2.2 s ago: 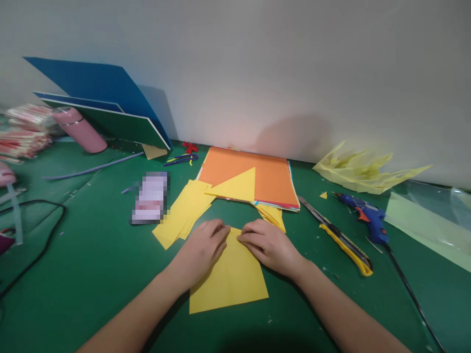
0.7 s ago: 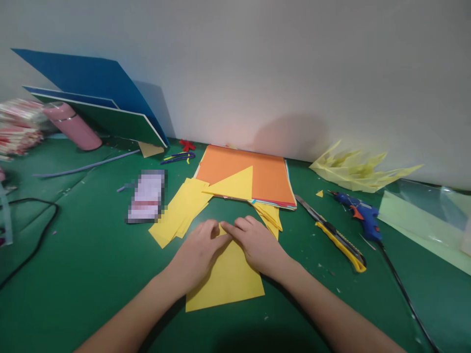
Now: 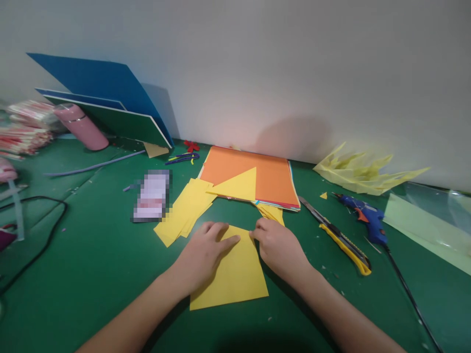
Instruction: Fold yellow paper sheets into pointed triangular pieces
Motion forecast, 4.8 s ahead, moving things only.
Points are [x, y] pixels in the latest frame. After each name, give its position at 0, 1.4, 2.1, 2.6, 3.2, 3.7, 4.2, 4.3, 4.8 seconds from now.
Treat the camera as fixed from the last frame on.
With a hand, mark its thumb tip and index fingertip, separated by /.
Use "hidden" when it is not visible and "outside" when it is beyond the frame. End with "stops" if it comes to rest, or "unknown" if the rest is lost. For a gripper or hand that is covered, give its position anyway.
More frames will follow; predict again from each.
left hand: [216, 245]/[238, 238] [232, 250]/[235, 228] [214, 232]/[218, 229] [212, 224]/[213, 221] [216, 229]/[221, 228] [216, 231]/[220, 234] [215, 232]/[219, 235] [215, 233]/[219, 236] [214, 233]/[222, 239]
right hand: [261, 234]/[251, 237] [236, 247]/[234, 253] [240, 239]/[231, 235] [248, 241]/[232, 233] [248, 242]/[229, 231] stops

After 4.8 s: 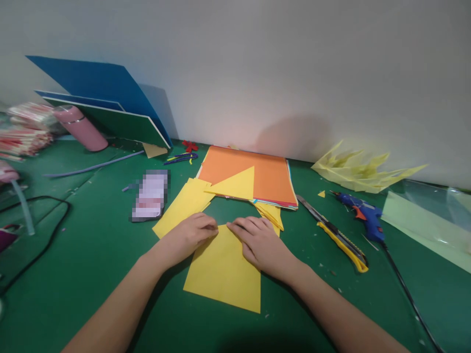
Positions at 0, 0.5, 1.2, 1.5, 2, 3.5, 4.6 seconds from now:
yellow square paper sheet: [225, 267] [225, 267] [225, 268] [226, 268] [225, 268] [228, 268] [235, 260]
left hand: [213, 232]/[220, 237] [211, 232]/[219, 240] [212, 230]/[220, 238] [215, 234]/[222, 234] [204, 232]/[207, 239] [218, 241]/[226, 233] [211, 236]/[221, 236]
right hand: [244, 240]/[227, 226] [244, 240]/[227, 226] [244, 241]/[226, 227] [244, 242]/[225, 226] [243, 241]/[228, 225] [237, 236]/[231, 224] [219, 268]/[212, 245]

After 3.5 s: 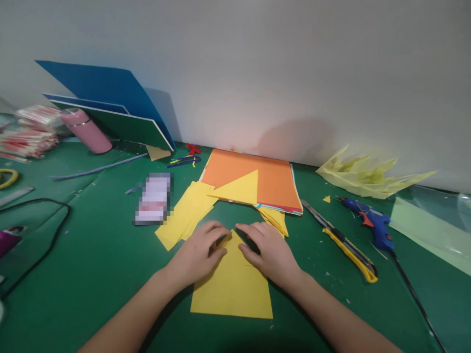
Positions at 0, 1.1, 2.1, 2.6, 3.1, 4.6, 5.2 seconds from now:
yellow square paper sheet: [232, 275] [239, 267] [236, 252] [238, 251] [236, 247] [233, 250] [232, 249]
left hand: [221, 247]/[230, 238] [215, 241]/[224, 241] [233, 269]/[213, 272] [234, 275]/[217, 268] [239, 261]/[223, 262] [239, 252]/[244, 245] [238, 253]/[242, 251]
right hand: [241, 242]/[235, 229] [222, 275]/[215, 250] [250, 236]/[243, 224] [263, 281]/[253, 252] [258, 257]/[250, 234] [262, 248]/[265, 218] [256, 235]/[256, 201]

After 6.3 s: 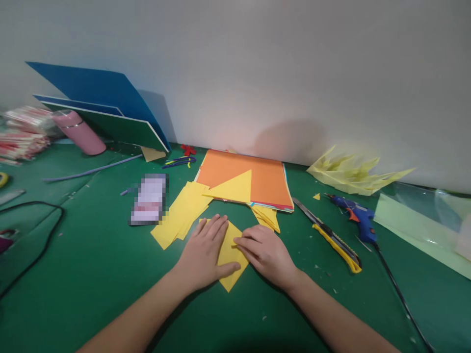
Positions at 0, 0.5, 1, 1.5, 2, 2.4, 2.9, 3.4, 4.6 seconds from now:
left hand: [239, 264]/[229, 225] [239, 262]/[232, 231] [242, 263]/[235, 230] [242, 264]/[235, 230] [241, 264]/[233, 230] [241, 265]/[233, 230] [241, 264]/[233, 234] [239, 264]/[230, 236] [241, 264]/[233, 239]
right hand: [238, 244]/[233, 244] [234, 248]/[230, 246] [239, 255]/[231, 252] stops

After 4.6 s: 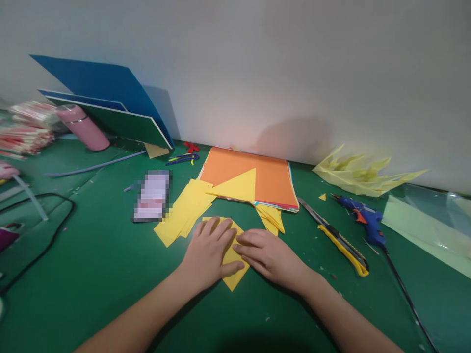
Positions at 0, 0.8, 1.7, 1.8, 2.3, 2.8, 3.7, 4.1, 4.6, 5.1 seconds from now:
left hand: [244, 263]/[236, 237] [242, 263]/[235, 241] [243, 262]/[234, 241] [243, 262]/[235, 240] [241, 264]/[231, 248] [242, 264]/[232, 248] [238, 263]/[230, 248] [226, 229]/[216, 216] [214, 223]/[212, 207] [221, 227]/[210, 217]
right hand: [242, 255]/[233, 253] [245, 238]/[235, 233] [239, 255]/[233, 251] [240, 254]/[232, 251] [248, 248]/[246, 254] [261, 248]/[271, 262] [239, 233]/[232, 219] [238, 244]/[231, 245] [238, 243]/[229, 242] [239, 244]/[229, 242]

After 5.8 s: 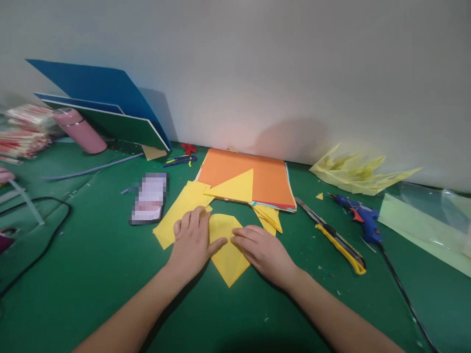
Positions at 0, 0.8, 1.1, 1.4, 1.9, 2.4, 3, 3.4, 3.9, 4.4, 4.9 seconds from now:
left hand: [223, 235]/[212, 217] [211, 221]/[211, 216] [223, 232]/[226, 235] [230, 241]/[232, 248] [233, 245]/[232, 253] [232, 247]/[231, 257] [230, 246]/[230, 254] [230, 247]/[229, 255] [227, 253]/[230, 253] [210, 241]/[215, 248] [207, 244]/[210, 250]

